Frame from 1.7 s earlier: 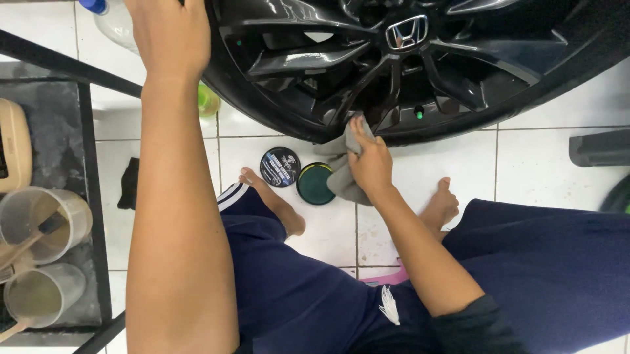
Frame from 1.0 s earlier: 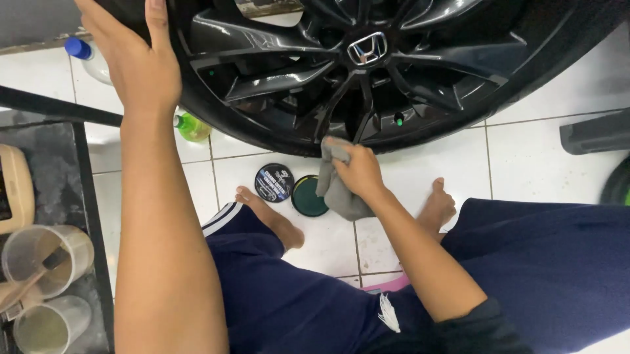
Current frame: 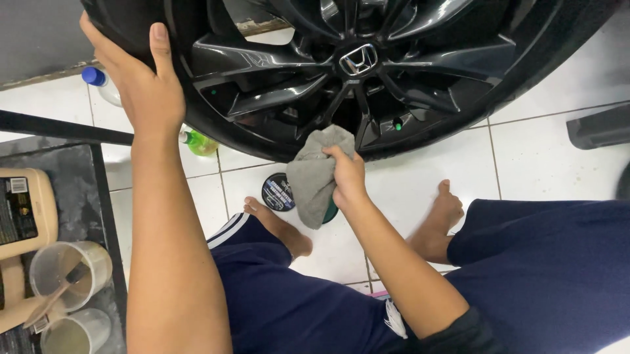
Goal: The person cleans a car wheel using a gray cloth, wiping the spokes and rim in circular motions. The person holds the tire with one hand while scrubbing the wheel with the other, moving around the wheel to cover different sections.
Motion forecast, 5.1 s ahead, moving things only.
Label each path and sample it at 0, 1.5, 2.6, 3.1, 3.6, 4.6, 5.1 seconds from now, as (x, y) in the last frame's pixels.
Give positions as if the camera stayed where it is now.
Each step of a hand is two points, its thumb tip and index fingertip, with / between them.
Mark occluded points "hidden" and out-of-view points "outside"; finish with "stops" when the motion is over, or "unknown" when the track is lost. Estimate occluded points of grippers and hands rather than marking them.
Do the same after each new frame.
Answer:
gray cloth: (315, 174) (330, 150) (316, 139) (302, 150) (330, 139) (318, 159) (303, 159)
left hand: (152, 26)/(83, 17) (157, 27)/(99, 21) (157, 129)/(123, 129) (156, 157)/(125, 156) (163, 153)/(135, 151) (149, 27)/(113, 25) unknown
right hand: (325, 148)/(329, 144) (339, 160)/(313, 127) (322, 150)/(302, 113) (309, 161)/(289, 123) (333, 131)/(312, 115) (326, 167)/(297, 152) (315, 163)/(287, 140)

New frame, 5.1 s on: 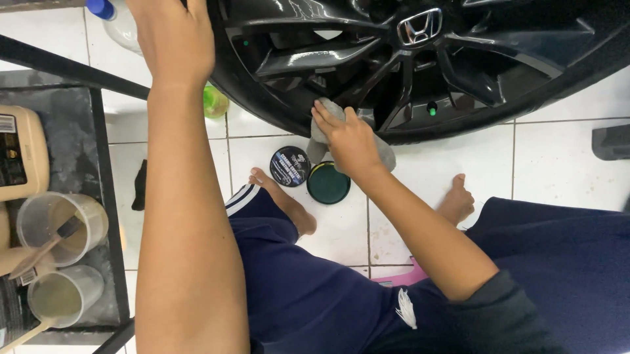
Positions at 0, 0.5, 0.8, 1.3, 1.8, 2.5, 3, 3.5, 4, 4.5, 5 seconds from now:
gray cloth: (327, 135) (326, 133) (355, 120) (339, 137) (329, 140) (351, 125) (355, 104) (350, 88) (343, 93) (317, 101) (292, 100)
right hand: (339, 141)/(313, 112) (335, 135)/(313, 106) (359, 119)/(339, 100) (357, 143)/(320, 124) (342, 139)/(315, 110) (357, 126)/(340, 96) (375, 115)/(340, 79) (370, 105)/(334, 55) (347, 104)/(328, 50) (322, 97)/(303, 47) (316, 120)/(283, 68)

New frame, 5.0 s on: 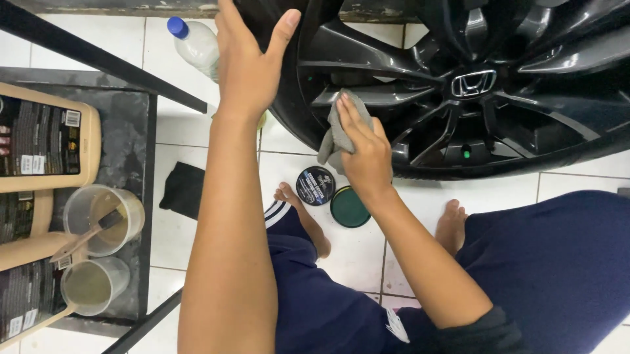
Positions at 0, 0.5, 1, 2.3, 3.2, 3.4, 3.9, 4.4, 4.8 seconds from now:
gray cloth: (341, 131) (368, 131) (334, 133) (372, 143) (429, 130) (426, 129) (459, 115) (450, 118) (444, 116)
right hand: (358, 151)/(339, 103) (393, 130)/(368, 104) (350, 140)/(313, 112) (391, 136)/(367, 123) (460, 128)/(440, 99) (452, 132)/(439, 97) (469, 118)/(462, 85) (454, 117)/(445, 100) (446, 112)/(437, 98)

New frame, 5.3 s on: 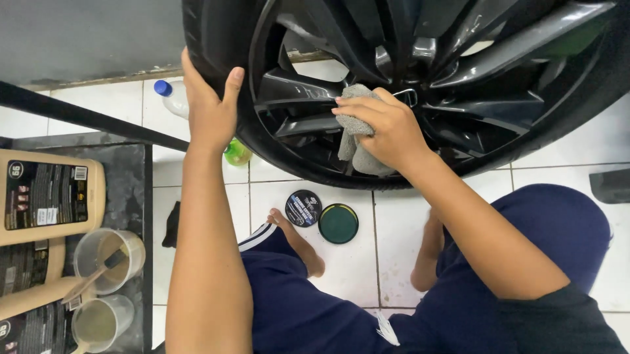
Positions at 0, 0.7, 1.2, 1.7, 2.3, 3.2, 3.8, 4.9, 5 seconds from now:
gray cloth: (357, 129) (305, 126) (325, 130) (305, 126) (298, 133) (330, 130) (322, 131) (335, 131) (340, 133)
right hand: (368, 124)/(336, 112) (329, 125)/(309, 81) (348, 128)/(331, 88) (329, 124)/(292, 86) (306, 113)/(276, 99) (336, 117)/(299, 101) (290, 115)/(267, 104) (341, 113)/(303, 99) (325, 112)/(303, 101)

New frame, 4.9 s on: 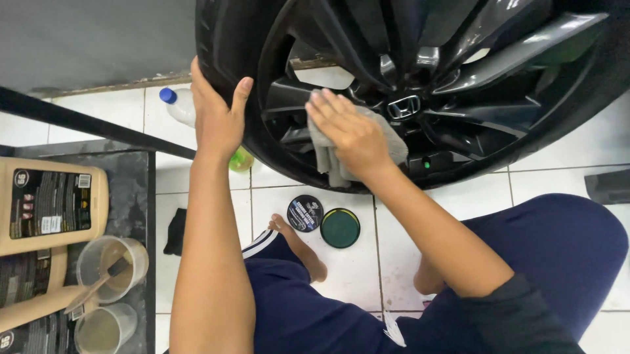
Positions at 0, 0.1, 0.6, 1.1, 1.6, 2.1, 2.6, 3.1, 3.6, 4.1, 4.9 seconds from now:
gray cloth: (340, 138) (346, 139) (376, 130) (360, 120) (326, 101) (321, 96) (333, 106) (346, 120) (321, 93) (317, 76) (307, 78)
right hand: (345, 120)/(308, 107) (331, 119)/(309, 109) (382, 106)/(366, 92) (364, 87)/(348, 70) (361, 81)/(333, 25) (355, 68)/(328, 14) (360, 83)/(344, 24) (376, 100)/(366, 50) (356, 47)/(357, 27) (357, 40)/(350, 7) (346, 57)/(300, 24)

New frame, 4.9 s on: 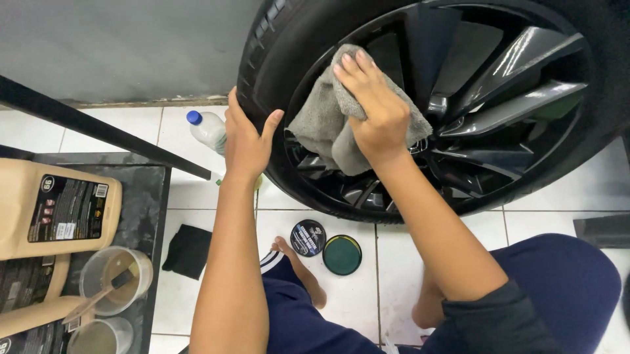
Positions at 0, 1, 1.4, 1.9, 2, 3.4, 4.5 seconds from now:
gray cloth: (338, 112) (352, 129) (361, 118) (370, 132) (370, 132) (399, 141) (394, 145)
right hand: (372, 97)/(339, 68) (336, 104)/(322, 106) (388, 97)/(358, 67) (397, 107)/(381, 72) (399, 113)/(382, 78) (407, 105)/(385, 98) (405, 120)/(385, 102)

